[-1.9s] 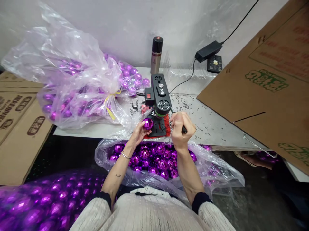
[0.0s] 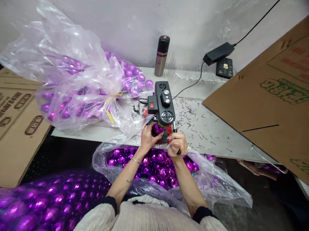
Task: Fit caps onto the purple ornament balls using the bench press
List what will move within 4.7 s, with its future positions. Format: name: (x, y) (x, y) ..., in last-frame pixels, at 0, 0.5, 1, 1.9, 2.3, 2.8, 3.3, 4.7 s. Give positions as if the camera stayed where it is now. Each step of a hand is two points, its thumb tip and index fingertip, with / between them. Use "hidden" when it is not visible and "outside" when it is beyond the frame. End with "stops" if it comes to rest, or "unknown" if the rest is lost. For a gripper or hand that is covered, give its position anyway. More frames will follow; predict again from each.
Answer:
purple faceted ornament ball: (158, 129) (159, 127) (155, 140) hidden hidden hidden hidden hidden
purple faceted ornament ball: hidden hidden hidden hidden hidden hidden (140, 104) (158, 128)
black bench press lever: (177, 143) (175, 143) (186, 140) (181, 142) stops
left hand: (161, 132)/(156, 124) (162, 131)/(156, 123) (159, 147)/(153, 134) (158, 158)/(166, 157) (133, 101)/(131, 91) (139, 93)/(137, 91) (139, 99)/(141, 98) (162, 135)/(158, 121)
right hand: (174, 143)/(168, 144) (174, 143)/(168, 145) (180, 131)/(174, 139) (176, 136)/(171, 143) stops

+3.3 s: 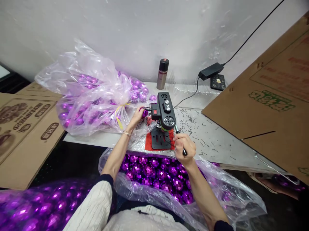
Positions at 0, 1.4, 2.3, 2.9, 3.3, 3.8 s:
purple faceted ornament ball: (144, 113) (162, 135) (163, 136) (160, 152) hidden hidden
left hand: (144, 108)/(146, 108) (166, 142)/(161, 129) (166, 142)/(161, 130) (163, 160)/(161, 144) (145, 123)/(148, 120) (134, 103)/(135, 96)
right hand: (177, 140)/(174, 148) (178, 141)/(173, 147) (177, 147)/(171, 149) (179, 140)/(174, 148) (179, 143)/(173, 148) (178, 145)/(173, 150)

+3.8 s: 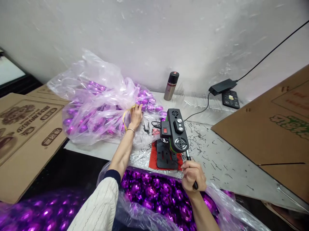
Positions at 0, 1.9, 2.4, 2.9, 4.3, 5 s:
purple faceted ornament ball: hidden (155, 128) (151, 127) (146, 127) (165, 146) (168, 151)
left hand: (140, 113)/(142, 106) (147, 124)/(145, 118) unknown
right hand: (189, 170)/(182, 174) (192, 165)/(185, 173) (190, 166)/(183, 174) (194, 164)/(186, 173) (191, 165)/(184, 170) (188, 169)/(181, 173)

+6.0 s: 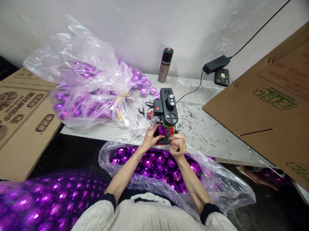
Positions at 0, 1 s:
left hand: (164, 136)/(161, 125) (141, 108)/(145, 106)

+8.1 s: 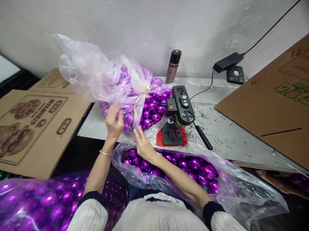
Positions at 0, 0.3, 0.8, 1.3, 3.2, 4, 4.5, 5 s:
purple faceted ornament ball: hidden hidden (157, 142) (168, 146) (170, 125) (167, 129) stops
left hand: (122, 111)/(123, 104) (151, 124)/(150, 119) (158, 145)/(159, 133) (167, 148)/(166, 141) (167, 134)/(164, 122) (170, 136)/(165, 123) (171, 135)/(168, 121) (172, 135)/(168, 120)
right hand: (137, 142)/(133, 128) (141, 147)/(133, 136) (163, 151)/(165, 136) (166, 151)/(171, 138) (182, 129)/(178, 122) (184, 132)/(180, 127) stops

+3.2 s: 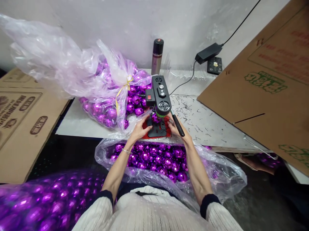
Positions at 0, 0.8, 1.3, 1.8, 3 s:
right hand: (166, 121)/(162, 114) (168, 124)/(165, 120) stops

